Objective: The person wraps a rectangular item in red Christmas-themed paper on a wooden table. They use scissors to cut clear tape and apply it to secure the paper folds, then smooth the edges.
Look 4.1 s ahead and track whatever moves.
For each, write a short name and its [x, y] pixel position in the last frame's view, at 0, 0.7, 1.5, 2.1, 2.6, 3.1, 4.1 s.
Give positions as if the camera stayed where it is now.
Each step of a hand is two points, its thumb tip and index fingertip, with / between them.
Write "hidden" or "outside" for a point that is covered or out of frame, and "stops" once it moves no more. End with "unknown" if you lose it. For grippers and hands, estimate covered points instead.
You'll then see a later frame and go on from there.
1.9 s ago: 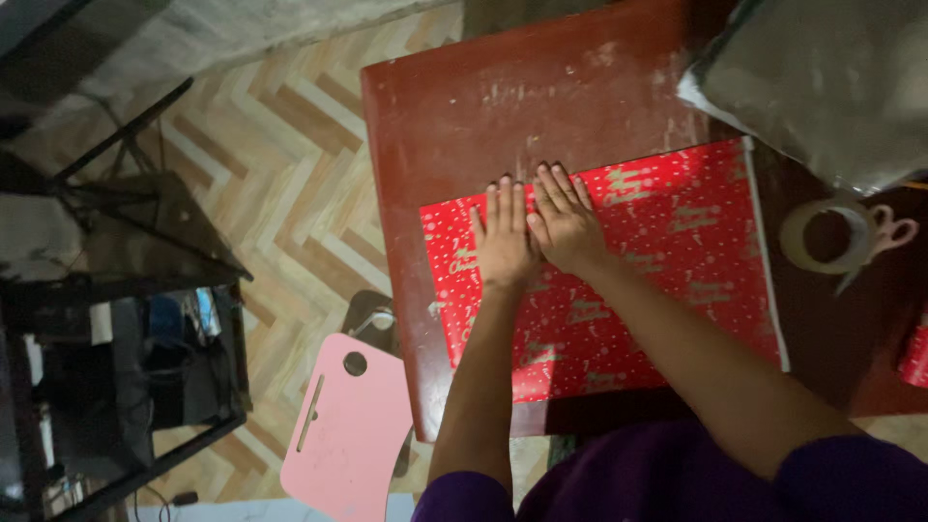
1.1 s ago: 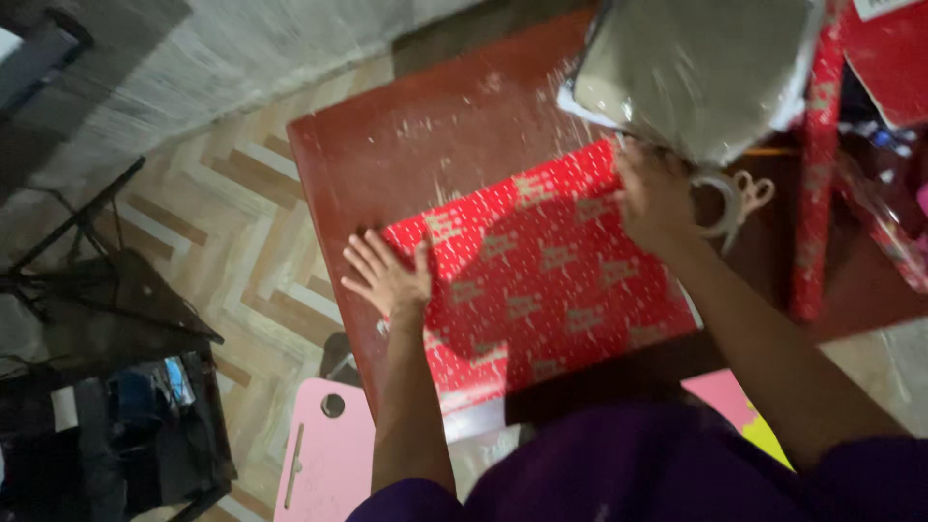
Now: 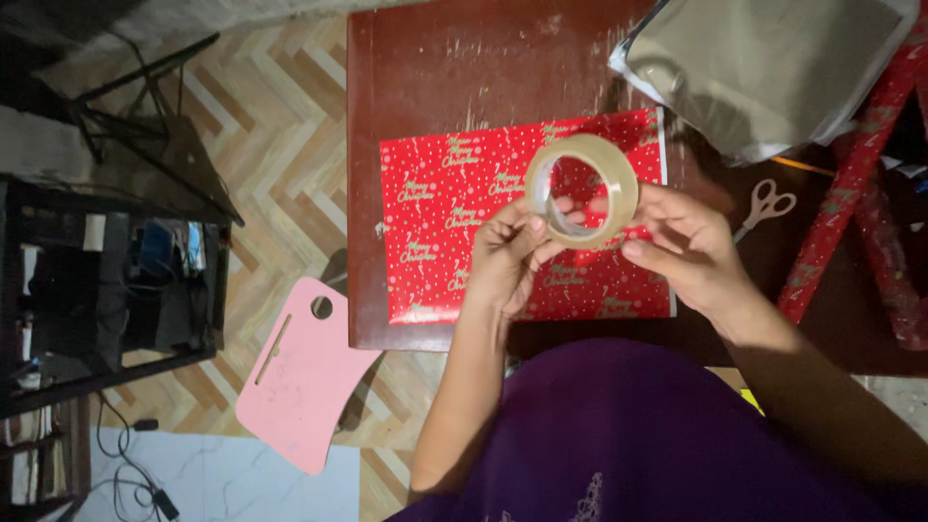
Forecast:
roll of clear tape: [581, 191] [580, 207] [578, 241] [584, 216] [581, 209] [578, 212] [583, 219]
left hand: [541, 219]/[551, 193] [558, 264]/[556, 227] [541, 272]/[554, 257] [567, 259]/[572, 238] [572, 257]/[567, 227] [569, 252]/[568, 238] [549, 255]/[567, 244]
right hand: [628, 246]/[619, 193] [620, 187]/[594, 180] [610, 205]/[579, 193] [591, 214]/[562, 214] [596, 223]/[567, 216] [588, 211]/[565, 210] [582, 223]/[560, 209]

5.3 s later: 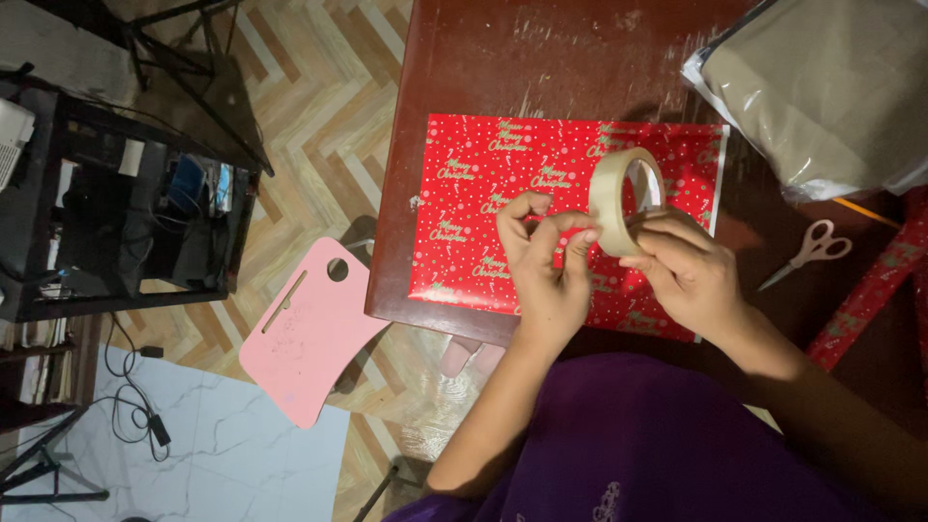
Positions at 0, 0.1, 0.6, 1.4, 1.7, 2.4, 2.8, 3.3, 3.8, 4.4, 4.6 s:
roll of clear tape: [626, 202] [628, 202] [628, 203] [604, 238] [621, 233] [609, 242] [604, 244] [611, 251] [605, 249] [620, 228] [607, 226]
left hand: [592, 229]/[589, 223] [591, 228]/[590, 223] [583, 232]/[586, 226] [560, 220]/[558, 220] [549, 218]/[549, 218] [542, 213]/[535, 173] [535, 210]/[555, 207] [572, 215]/[579, 215] [563, 204]/[563, 207] [600, 214]/[599, 217] [594, 192]/[598, 195]
right hand: [627, 256]/[632, 237] [629, 257]/[634, 235] [627, 255]/[636, 235] [632, 263]/[626, 253] [630, 244]/[635, 237] [618, 265]/[611, 257] [624, 290]/[624, 273] [632, 296]/[630, 279] [609, 283]/[609, 272] [761, 235]/[759, 215] [814, 236]/[819, 231]

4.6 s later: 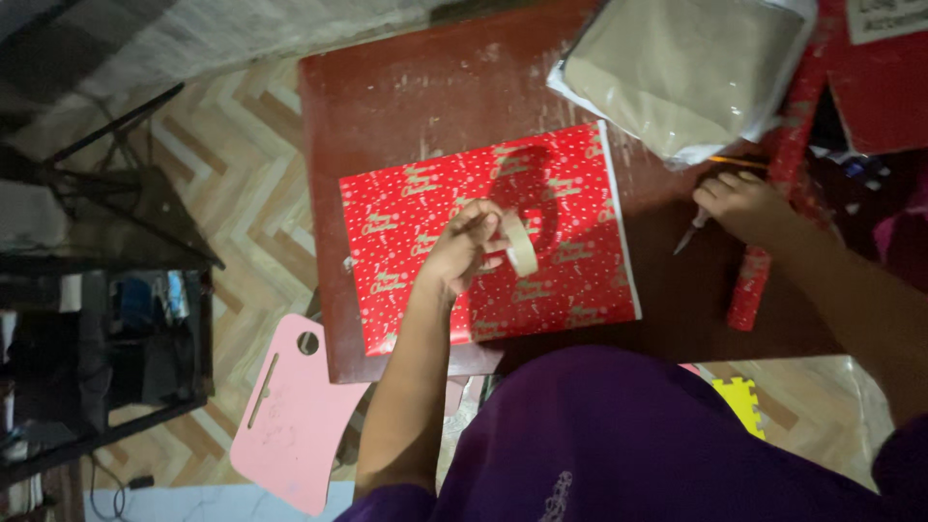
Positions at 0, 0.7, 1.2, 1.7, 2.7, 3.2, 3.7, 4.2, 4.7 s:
roll of clear tape: [515, 244] [507, 259] [508, 263] [523, 257] [566, 236] stops
pink-handled scissors: [700, 218] [596, 226] [565, 248] [586, 239] [659, 231] [633, 243] [625, 243] [681, 232] [690, 248]
strip of clear tape: hidden hidden hidden [527, 213] [566, 225] [586, 231] [568, 219] [539, 208] [557, 226]
left hand: [497, 215]/[501, 216] [511, 269]/[487, 198] [508, 276]/[499, 209] [521, 267]/[512, 204] [573, 267]/[571, 253] [571, 248]/[562, 210] [560, 220]/[565, 212] [532, 207]/[536, 207] [548, 234]/[550, 237]
right hand: [705, 204]/[708, 198] [608, 238]/[585, 217] [587, 266]/[561, 247] [604, 251]/[588, 238] [679, 252]/[672, 227] [658, 252]/[649, 234] [655, 260]/[646, 238] [684, 247]/[692, 249] [581, 228]/[573, 204]

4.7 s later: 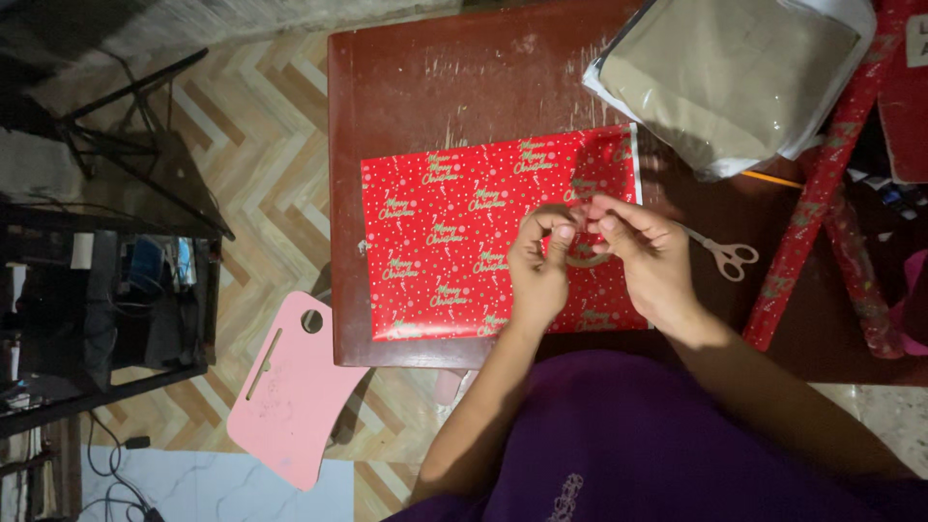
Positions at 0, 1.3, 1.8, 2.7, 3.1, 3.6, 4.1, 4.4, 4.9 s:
roll of clear tape: [584, 239] [584, 239] [584, 239] [584, 239] [584, 239] [584, 239] [576, 234] [573, 232] [546, 209]
strip of clear tape: [580, 218] [556, 230] [553, 231] [598, 182] [606, 177] hidden hidden hidden hidden
left hand: [570, 224]/[572, 228] [558, 229]/[554, 213] [556, 229]/[561, 220] [599, 183]/[593, 208] [566, 210]/[582, 189] [494, 252]/[494, 243] [489, 267]/[492, 256] [482, 266]/[483, 257] [494, 246]/[494, 233]
right hand: [604, 221]/[597, 196] [570, 226]/[561, 223] [567, 230]/[562, 226] [601, 185]/[591, 201] [615, 168]/[620, 170] [730, 201]/[723, 189] [621, 244]/[595, 236] [613, 246]/[590, 240] [603, 226]/[574, 220]

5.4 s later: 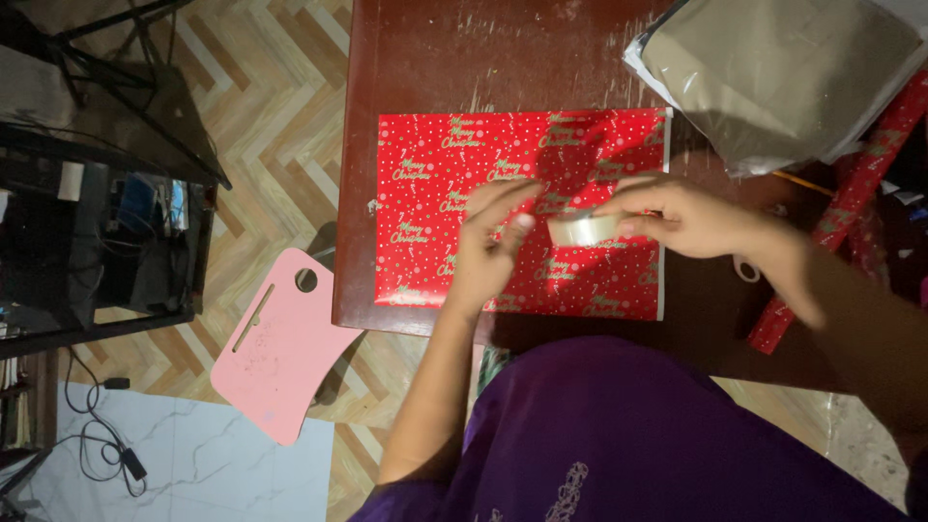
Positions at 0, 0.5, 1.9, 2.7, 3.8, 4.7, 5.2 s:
roll of clear tape: [584, 228] [567, 195] [567, 207] [577, 219] [573, 204] [567, 208] [562, 211]
pink-handled scissors: [745, 262] [745, 262] [745, 262] [745, 262] [713, 241] [619, 173] [612, 178]
left hand: [532, 215]/[536, 190] [565, 220]/[569, 203] [520, 144]/[524, 144] [559, 157]/[563, 157] [565, 151]/[573, 142] [563, 139]/[566, 134] [554, 134]/[555, 132]
right hand: [616, 233]/[593, 221] [609, 188]/[606, 177] [584, 213]/[577, 204] [582, 231]/[577, 217] [713, 257]/[727, 249] [647, 193]/[617, 172] [638, 189]/[614, 175]

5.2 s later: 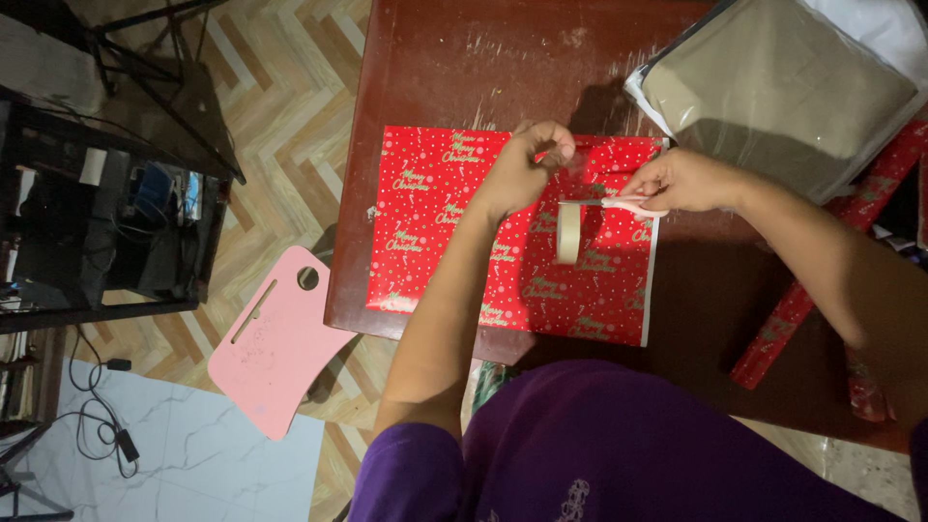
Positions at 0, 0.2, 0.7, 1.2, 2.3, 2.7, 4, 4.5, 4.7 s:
roll of clear tape: [568, 232] [568, 232] [570, 219] [573, 220] [562, 69] [571, 71] stops
pink-handled scissors: [619, 203] [622, 203] [631, 188] [702, 245] [722, 264] stops
strip of clear tape: [570, 174] [586, 164] [564, 176] [552, 181] [452, 141] [461, 159] [495, 190] [535, 144] [541, 136]
left hand: [565, 154]/[566, 153] [574, 176]/[538, 137] [575, 227]/[539, 182] [581, 228]/[551, 181] [456, 227]/[435, 148] [444, 229]/[433, 160] [519, 249]/[484, 208] [544, 212]/[524, 178] [552, 202]/[535, 168]
right hand: [645, 213]/[622, 197] [645, 211]/[624, 194] [655, 200]/[636, 180] [690, 272]/[695, 274] [561, 110]/[554, 104] [508, 152]/[484, 163] [509, 206]/[515, 173] [543, 155]/[556, 123] [555, 148]/[555, 111]

